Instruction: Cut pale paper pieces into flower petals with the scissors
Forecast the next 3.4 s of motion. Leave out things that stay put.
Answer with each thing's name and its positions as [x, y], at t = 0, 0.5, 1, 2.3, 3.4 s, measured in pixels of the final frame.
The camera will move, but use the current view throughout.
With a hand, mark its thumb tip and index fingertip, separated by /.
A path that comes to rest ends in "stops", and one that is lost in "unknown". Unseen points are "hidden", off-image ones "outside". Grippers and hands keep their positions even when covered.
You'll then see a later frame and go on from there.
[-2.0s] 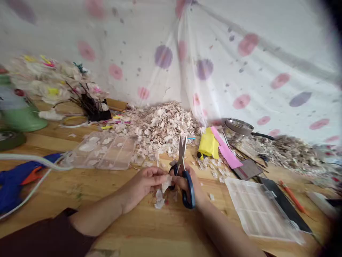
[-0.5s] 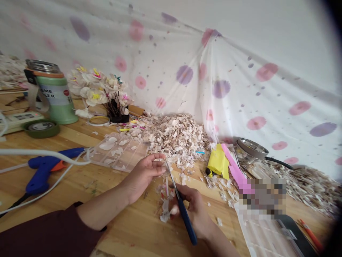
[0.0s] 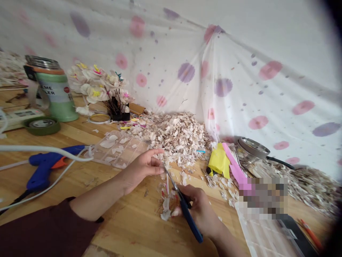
blue-handled scissors: [181, 198] [179, 200] [177, 200] [182, 199] [212, 181]
small pale paper piece: [162, 161] [158, 169] [156, 168] [164, 160] hidden
left hand: [166, 169]/[165, 152] [160, 177]/[164, 148] [159, 179]/[165, 150] [163, 162]/[161, 144] [196, 205]/[202, 205]
right hand: [169, 209]/[177, 210] [169, 214]/[182, 216] [166, 212]/[175, 213] [173, 212]/[170, 200] [211, 174]/[204, 176]

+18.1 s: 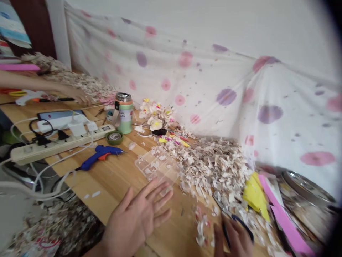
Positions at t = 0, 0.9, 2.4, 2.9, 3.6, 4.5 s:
left hand: [138, 193]/[158, 182] [163, 206]/[180, 200] [161, 208]/[179, 202] [161, 209]/[180, 202] [162, 208]/[179, 201] [161, 205]/[180, 200]
right hand: [212, 228]/[215, 220] [209, 233]/[204, 233] [198, 229]/[192, 230] [201, 231]/[195, 234] [208, 235]/[201, 239] [213, 253]/[221, 235]

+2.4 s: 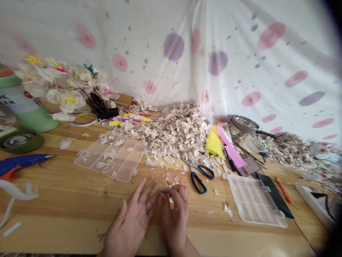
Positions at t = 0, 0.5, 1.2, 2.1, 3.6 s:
right hand: [166, 193]/[160, 197] [169, 194]/[162, 199] [174, 194]/[169, 201] [176, 210]/[182, 191] [184, 229]/[191, 184]

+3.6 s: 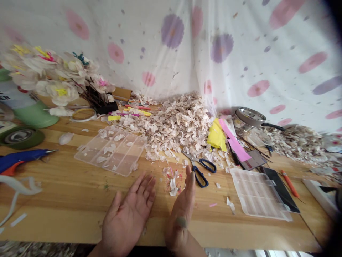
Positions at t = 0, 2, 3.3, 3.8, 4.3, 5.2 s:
pale paper flower: [140, 99] [140, 99] hidden [147, 87] [172, 126] [173, 158]
left hand: [123, 188]/[143, 173] [112, 126]/[99, 145] unknown
right hand: [183, 223]/[191, 178] [177, 205]/[173, 180] unknown

